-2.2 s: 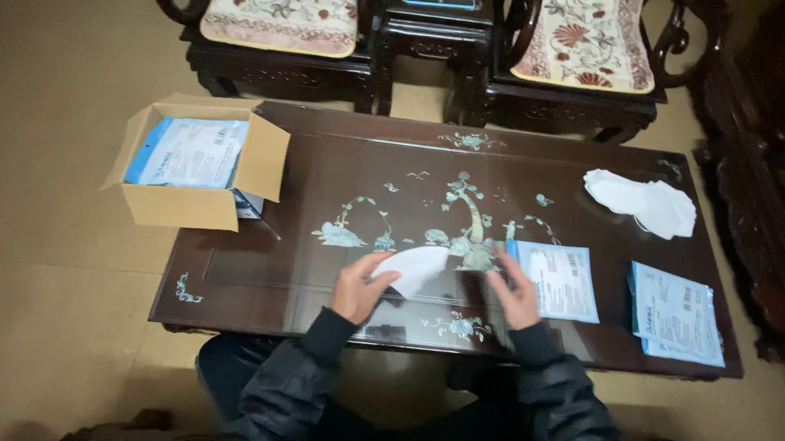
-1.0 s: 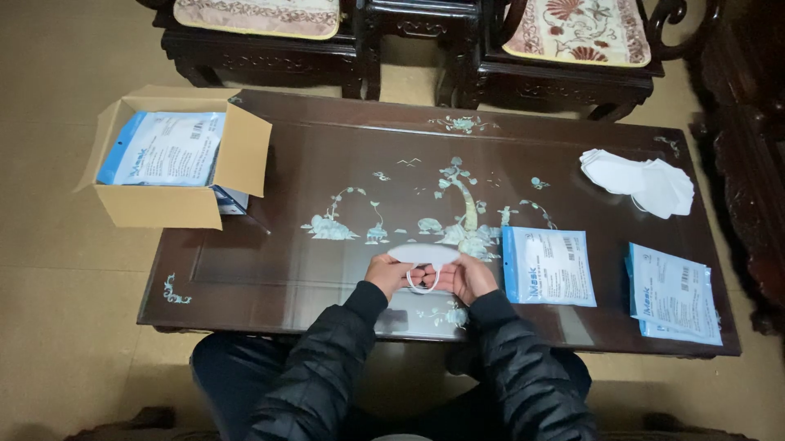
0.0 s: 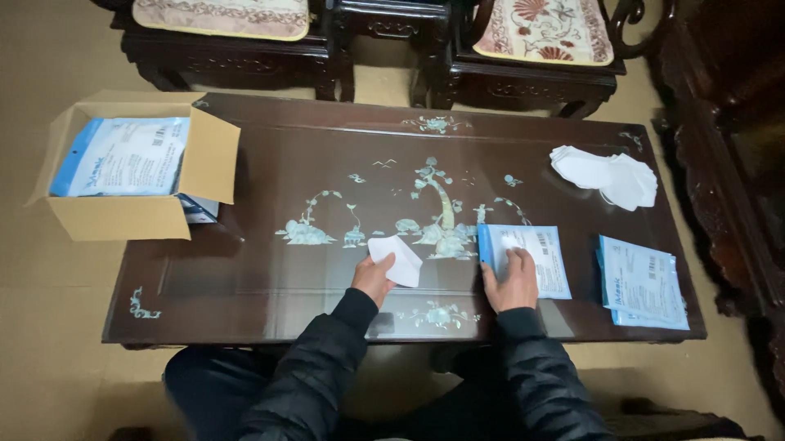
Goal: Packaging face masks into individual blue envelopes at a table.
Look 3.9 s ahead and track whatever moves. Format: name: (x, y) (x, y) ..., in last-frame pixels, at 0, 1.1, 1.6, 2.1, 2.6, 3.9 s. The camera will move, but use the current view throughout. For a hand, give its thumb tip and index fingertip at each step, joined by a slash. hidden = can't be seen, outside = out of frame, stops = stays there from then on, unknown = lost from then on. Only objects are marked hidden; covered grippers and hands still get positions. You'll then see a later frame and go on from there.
blue mask envelope: (525, 260) (424, 264) (422, 259) (422, 256) (420, 258) (118, 145)
left hand: (397, 253)/(391, 249) (385, 254)/(387, 264) (429, 242)/(421, 246) (416, 257)/(409, 262) (415, 250)/(407, 254) (101, 132)/(83, 92)
right hand: (483, 266)/(508, 252) (418, 266)/(430, 257) (428, 265)/(442, 236) (427, 265)/(435, 237) (424, 265)/(431, 239) (462, 266)/(482, 248)

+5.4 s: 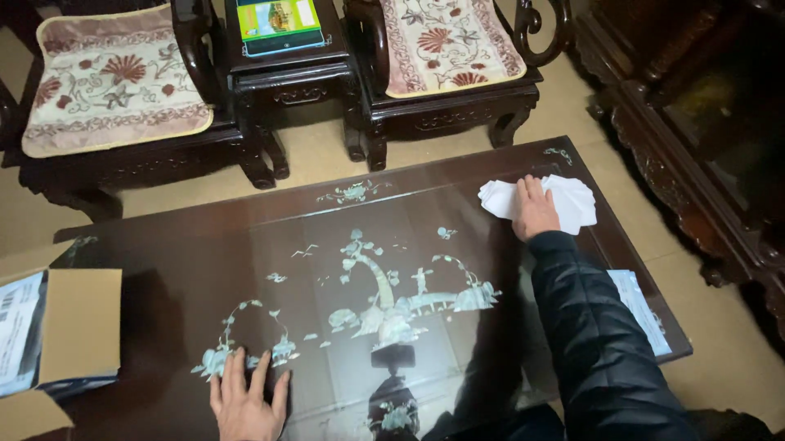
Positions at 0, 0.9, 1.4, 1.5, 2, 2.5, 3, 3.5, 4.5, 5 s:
stack of white face masks: (507, 200) (347, 322) (159, 397) (154, 403) (147, 405) (141, 417) stops
white face mask: hidden hidden hidden hidden hidden (342, 371) (346, 353) (353, 382) (340, 380) (347, 379)
blue mask envelope: (635, 309) (635, 309) (635, 309) (635, 309) (635, 309) (635, 309) (635, 309) (635, 309) (612, 315) (445, 355)
left hand: (287, 378)/(267, 355) (308, 378)/(265, 344) (232, 395)/(220, 393) (222, 403)/(210, 401) (206, 407)/(194, 407) (319, 372)/(320, 370) (351, 372)/(350, 368) (344, 383)/(337, 362) (338, 378)/(335, 372) (347, 376)/(342, 366)
right hand: (522, 218)/(521, 179) (348, 318)/(353, 318) (334, 367)/(346, 345) (332, 366)/(343, 346) (336, 352)/(344, 334) (353, 372)/(355, 370) (363, 365)/(364, 367) (364, 372)/(365, 359) (597, 327)/(600, 332) (413, 360)/(425, 346)

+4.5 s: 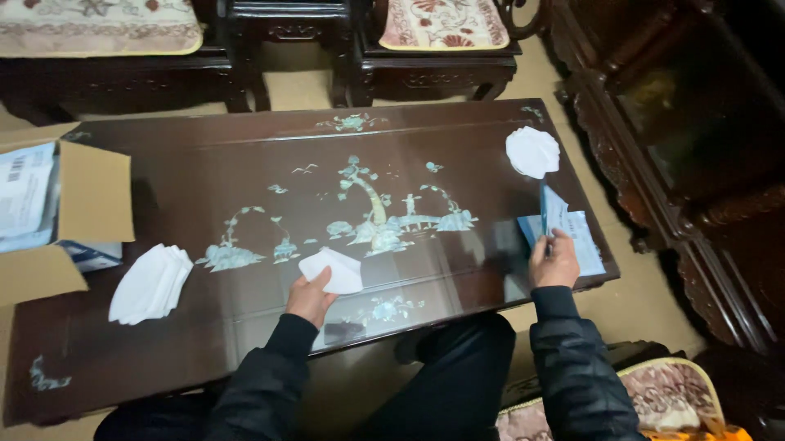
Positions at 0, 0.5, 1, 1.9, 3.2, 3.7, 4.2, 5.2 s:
white face mask: (331, 269) (336, 272) (337, 274) (343, 285) hidden hidden hidden hidden
blue mask envelope: (556, 220) (417, 244) (418, 242) (361, 268) (365, 262) (393, 255) (456, 242) (456, 242)
left hand: (331, 264)/(325, 266) (338, 265)/(331, 264) (335, 267)/(332, 266) (342, 268)/(342, 270) (363, 268)/(353, 275) (307, 277)/(301, 271) (178, 275)/(173, 271) (142, 288)/(129, 292)
right hand: (543, 237)/(545, 241) (396, 255)/(405, 247) (401, 255)/(407, 255) (371, 265)/(379, 246) (364, 274)/(368, 247) (380, 265)/(392, 239) (442, 243)/(452, 226) (440, 243)/(451, 227)

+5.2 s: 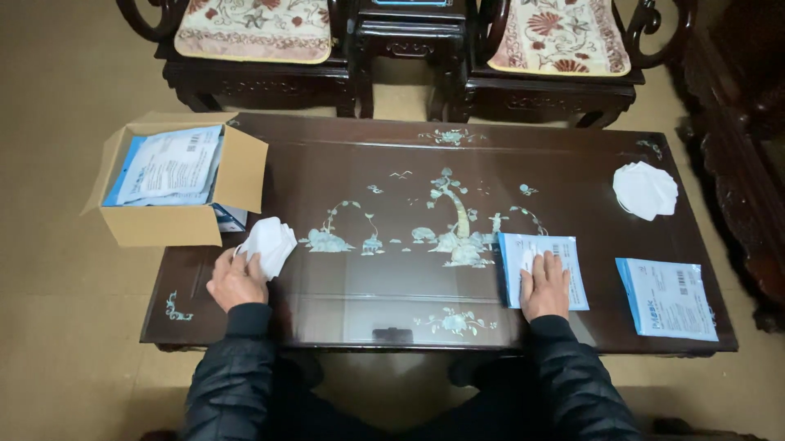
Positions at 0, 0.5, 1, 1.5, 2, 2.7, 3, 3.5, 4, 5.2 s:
blue mask envelope: (542, 271) (542, 271) (542, 271) (542, 271) (542, 271) (541, 270) (543, 269) (478, 264) (458, 276) (453, 272)
white face mask: hidden (389, 270) (420, 258) (417, 255) (414, 282) (414, 271) (417, 274) (435, 286) (423, 278) hidden
left hand: (257, 255)/(247, 256) (378, 272)/(369, 264) (412, 265)/(406, 267) (413, 269)/(413, 270) (402, 258)/(406, 255) (417, 262)/(411, 259) (418, 267)/(416, 263) (435, 279)/(435, 276) (420, 266)/(419, 270) (439, 275)/(434, 278)
right hand: (523, 270)/(538, 256) (520, 267)/(542, 254) (425, 259)/(427, 269) (426, 271)/(426, 273) (428, 275)/(429, 271) (502, 273)/(525, 263) (503, 275)/(518, 272) (462, 279)/(468, 283) (438, 290)/(444, 281) (451, 282)/(461, 255)

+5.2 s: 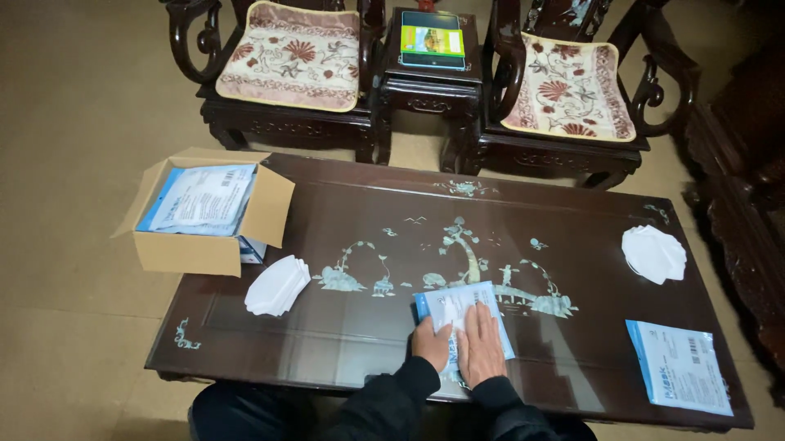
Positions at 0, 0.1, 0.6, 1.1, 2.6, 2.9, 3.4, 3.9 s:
blue mask envelope: (462, 323) (461, 321) (460, 323) (562, 331) stops
white face mask: hidden hidden hidden hidden (427, 317) (435, 305) (432, 298) (427, 332)
left hand: (448, 325)/(443, 328) (448, 325)/(437, 337) (437, 321)/(427, 324) (403, 314)/(397, 305) (410, 316)/(405, 320) (419, 310)/(418, 311) (427, 315)/(420, 312) (423, 318)/(420, 303)
right hand: (460, 334)/(472, 306) (459, 334)/(469, 307) (448, 334)/(460, 309) (550, 333)/(559, 316) (556, 330)/(579, 317) (442, 319)/(445, 321) (437, 319)/(439, 319) (444, 328)/(443, 319)

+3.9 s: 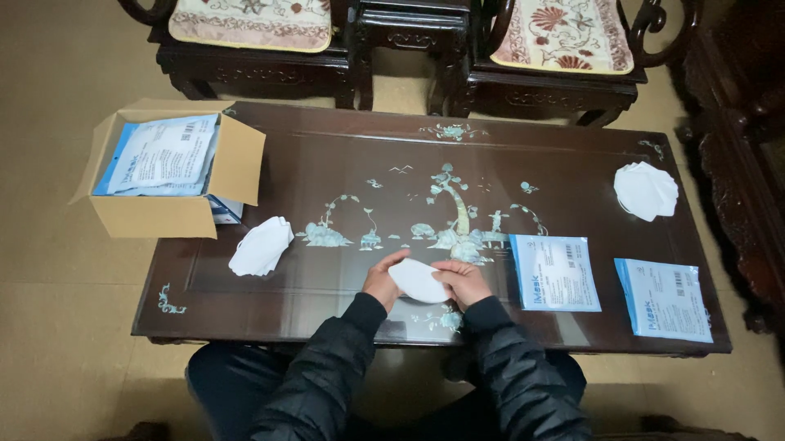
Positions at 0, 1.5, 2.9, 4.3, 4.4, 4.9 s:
blue mask envelope: (554, 273) (482, 262) (449, 268) (465, 268) (492, 266) (539, 268)
white face mask: (418, 281) (442, 279) hidden hidden hidden hidden
left hand: (413, 267)/(409, 253) (443, 273)/(440, 273) (443, 273)/(428, 274) (381, 266)/(380, 261) (381, 265)/(380, 261) (330, 245)/(325, 242)
right hand: (434, 275)/(434, 267) (463, 276)/(468, 275) (453, 271)/(462, 246) (457, 270)/(467, 249) (484, 268)/(494, 248) (530, 270)/(540, 252)

